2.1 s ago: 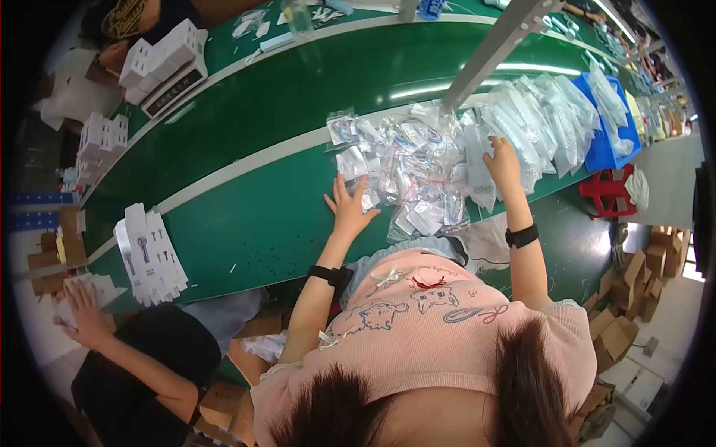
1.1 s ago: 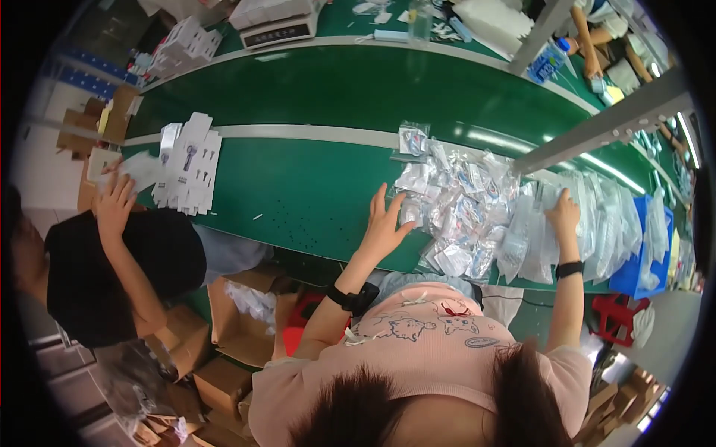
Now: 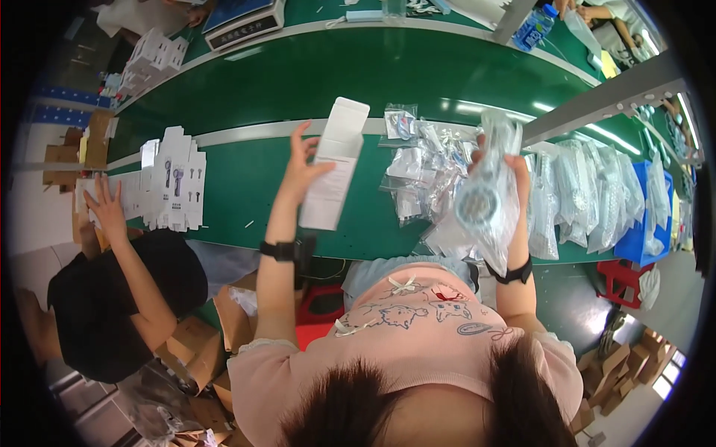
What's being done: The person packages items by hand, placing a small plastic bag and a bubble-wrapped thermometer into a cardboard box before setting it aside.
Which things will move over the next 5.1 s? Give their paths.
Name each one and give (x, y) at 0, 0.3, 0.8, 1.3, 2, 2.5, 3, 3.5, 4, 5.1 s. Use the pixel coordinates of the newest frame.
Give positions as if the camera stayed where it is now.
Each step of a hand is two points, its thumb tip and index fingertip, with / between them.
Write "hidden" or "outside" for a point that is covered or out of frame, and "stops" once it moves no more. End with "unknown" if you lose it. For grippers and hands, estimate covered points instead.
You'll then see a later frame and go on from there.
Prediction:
white cardboard box: (333, 168) (393, 187) (351, 156) (333, 168) (332, 172) (379, 124) (329, 36) stops
white cardboard box: hidden hidden hidden hidden hidden (324, 180) (344, 188) (342, 178) (405, 185) (375, 178)
bubble-wrapped thermometer: (486, 190) (418, 121) (357, 154) (340, 169) (339, 163) (385, 129) (430, 34) hidden hidden hidden
bubble-wrapped thermometer: hidden hidden hidden hidden hidden hidden (544, 209) (544, 208) (569, 203) (376, 181)
small plastic accessory bag: (401, 124) (401, 124) (401, 124) (390, 121) (342, 168) hidden hidden hidden hidden hidden
left hand: (334, 162)/(316, 130) (394, 184)/(364, 151) (371, 180)/(332, 168) (337, 186)/(327, 183) (325, 173)/(319, 176) (334, 155)/(316, 142) (346, 181)/(331, 146) (360, 179)/(357, 143) (405, 203)/(384, 155) (380, 202)/(366, 185)
right hand: (505, 161)/(478, 141) (458, 94)/(450, 87) (399, 125)/(397, 96) (396, 122)/(398, 104) (351, 195)/(340, 183) (388, 166)/(401, 96) (432, 84)/(456, 59) (533, 218)/(545, 197) (603, 205)/(624, 181) (472, 147)/(476, 136)

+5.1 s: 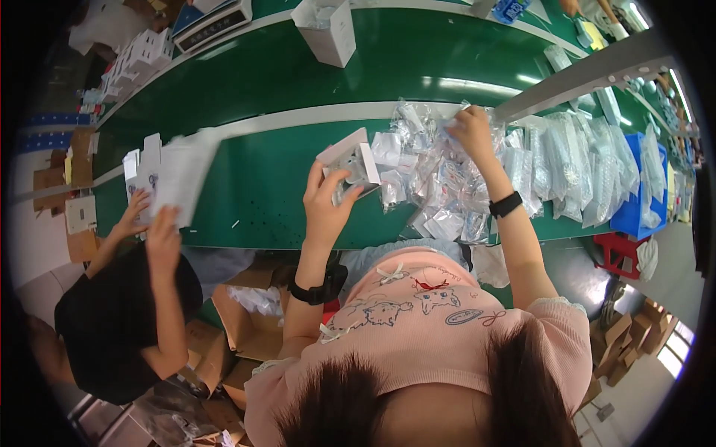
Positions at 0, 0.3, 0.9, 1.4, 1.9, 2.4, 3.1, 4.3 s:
white cardboard box: (351, 168) (357, 170) (349, 166) (377, 109) (275, 32) stops
white cardboard box: hidden (268, 174) (268, 174) (268, 174) (332, 166) (337, 161) (383, 118) (368, 116)
bubble-wrapped thermometer: (351, 171) (357, 169) (367, 140) (374, 117) (412, 9) stops
bubble-wrapped thermometer: hidden (546, 54) (546, 54) (546, 54) (546, 54) (522, 60) (507, 122) (383, 113)
small plastic accessory bag: (459, 125) (457, 110) (351, 171) hidden hidden hidden hidden hidden
left hand: (361, 191)/(344, 175) (356, 177)/(346, 173) (338, 168)/(330, 167) (307, 148)/(279, 127) (339, 180)/(307, 146) (338, 157)/(304, 135) (397, 143)/(359, 122) (393, 146)/(354, 140)
right hand: (454, 125)/(457, 114) (460, 131)/(462, 114) (373, 187)/(364, 175) (379, 158)/(387, 97) (405, 92)/(429, 55) (518, 56)/(526, 34) (523, 120)/(525, 103) (406, 129)/(405, 102)

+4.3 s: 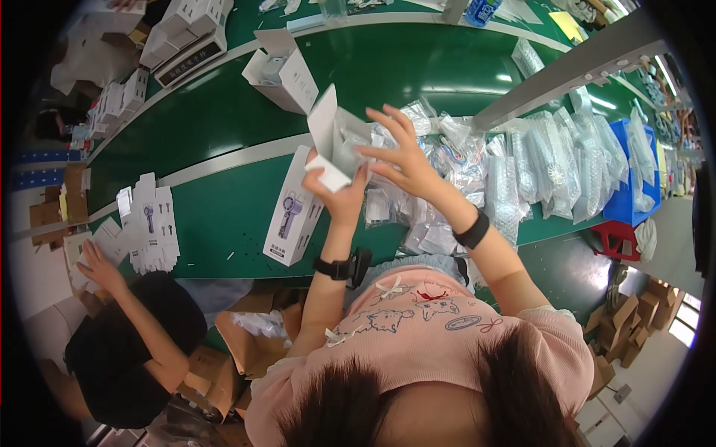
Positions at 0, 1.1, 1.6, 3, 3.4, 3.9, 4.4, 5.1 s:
white cardboard box: (339, 145) (328, 162) (377, 45) (279, 57) stops
white cardboard box: (294, 209) (294, 209) (307, 196) (351, 140) (355, 139) (337, 151) (337, 147) (389, 26)
white cardboard box: hidden hidden hidden hidden hidden hidden (289, 171) (321, 181)
bubble-wrapped thermometer: (351, 143) (331, 163) (375, 36) (318, 38) (318, 38) (318, 38) (318, 38) hidden
bubble-wrapped thermometer: (528, 60) (528, 60) (528, 60) (392, 92) (363, 138) (343, 148) (344, 147) (396, 17)
small plastic accessory bag: hidden hidden hidden hidden hidden (454, 118) (351, 145) hidden
left hand: (369, 171)/(328, 170) (323, 167)/(313, 171) (314, 199)/(290, 163) (377, 168)/(338, 153) (374, 174)/(335, 163) (351, 171)/(332, 160) (341, 160)/(332, 161) (313, 183)/(295, 158)
right hand: (378, 155)/(374, 128) (360, 185)/(347, 162) (369, 69)/(405, 21) (413, 82)/(437, 64) (390, 135)/(389, 107) (451, 128)/(457, 107) (362, 174)/(348, 149) (385, 63)/(403, 40)

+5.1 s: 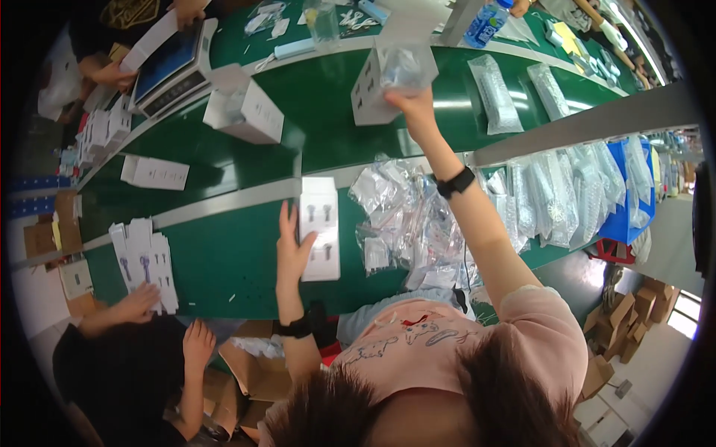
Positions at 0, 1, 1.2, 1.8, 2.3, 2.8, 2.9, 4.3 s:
white cardboard box: (392, 76) (205, 154) stops
white cardboard box: (318, 226) (345, 196) (351, 213) (327, 212) (328, 227) (321, 231) (341, 227) (331, 102)
white cardboard box: hidden hidden hidden hidden hidden (285, 287) (285, 287) (325, 202)
bubble-wrapped thermometer: (401, 67) (344, 84) (344, 84) (344, 84) (344, 84) (344, 84) (344, 84) hidden
bubble-wrapped thermometer: (493, 94) (437, 108) (386, 142) (331, 212) (330, 222) (327, 217) (346, 215) (333, 72)
bubble-wrapped thermometer: (548, 92) (548, 92) (548, 92) (548, 92) (548, 92) (548, 92) (548, 92) (429, 107)
small plastic accessory bag: hidden hidden hidden (405, 167) (399, 158) (332, 209) hidden hidden
left hand: (310, 229)/(289, 204) (352, 222)/(325, 187) (365, 227)/(330, 212) (347, 233)/(301, 229) (330, 231)/(322, 228) (321, 219)/(314, 221) (330, 218)/(319, 212) (347, 221)/(304, 207)
right hand: (382, 99)/(400, 69) (444, 88)/(447, 75) (410, 118)/(420, 103) (396, 167)/(397, 147) (400, 171)/(398, 149) (354, 231)/(338, 203) (355, 229)/(352, 180) (436, 91)/(448, 58)

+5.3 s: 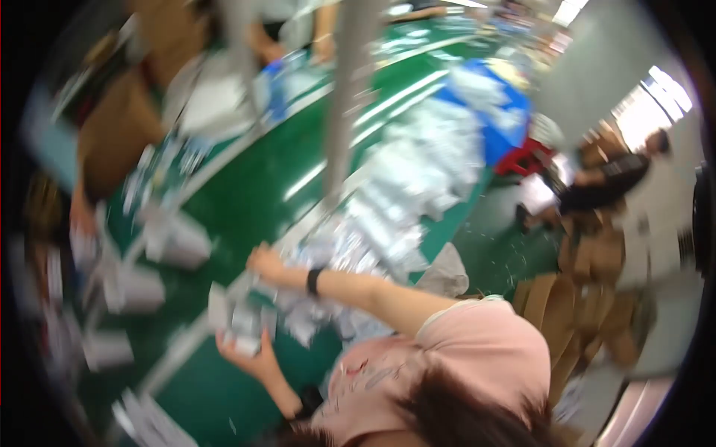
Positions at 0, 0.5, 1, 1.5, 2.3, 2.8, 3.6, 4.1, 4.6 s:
white cardboard box: (244, 318) (245, 327) (237, 330) (215, 298) (186, 251) stops
white cardboard box: hidden hidden hidden hidden (248, 333) (245, 325) (261, 283) (247, 286) (258, 279)
bubble-wrapped thermometer: (248, 320) (246, 331) (232, 316) (216, 296) (183, 244) stops
bubble-wrapped thermometer: hidden hidden (399, 191) (399, 191) (410, 182) (407, 203) (267, 285) (255, 289) hidden
small plastic accessory bag: (266, 274) (267, 268) (244, 315) hidden hidden hidden hidden hidden hidden
small plastic accessory bag: hidden hidden hidden hidden hidden hidden hidden (333, 215) (255, 281)
left hand: (267, 325)/(234, 330) (242, 336)/(233, 337) (241, 323)/(236, 324) (217, 296)/(213, 300) (225, 312)/(196, 309) (256, 321)/(223, 297) (288, 294)/(254, 304) (266, 297)/(248, 295) (257, 291)/(250, 294)
right hand: (264, 263)/(258, 258) (265, 263)/(265, 249) (274, 322)/(263, 321) (288, 272)/(274, 255) (395, 178)/(391, 155) (417, 180)/(415, 152) (302, 246)/(292, 229) (339, 218)/(332, 201) (268, 282)/(262, 278)

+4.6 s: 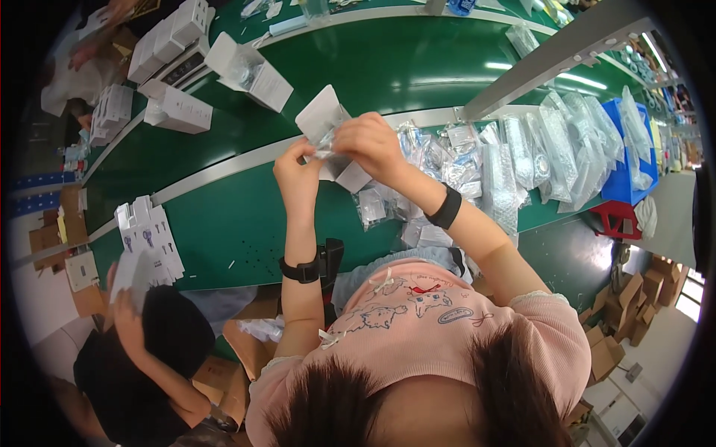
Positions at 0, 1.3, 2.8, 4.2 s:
white cardboard box: (336, 143) (307, 57) stops
white cardboard box: hidden (247, 206) (338, 143) (341, 48)
bubble-wrapped thermometer: (499, 179) (496, 184) (340, 140) (343, 42)
bubble-wrapped thermometer: (522, 40) (522, 40) (522, 40) (453, 51)
left hand: (322, 154)/(312, 154) (244, 191)/(221, 181) (359, 164)/(318, 151) (333, 46)/(322, 41)
right hand: (342, 151)/(339, 144) (497, 167)/(511, 138) (457, 129)/(450, 109) (448, 46)/(459, 35)

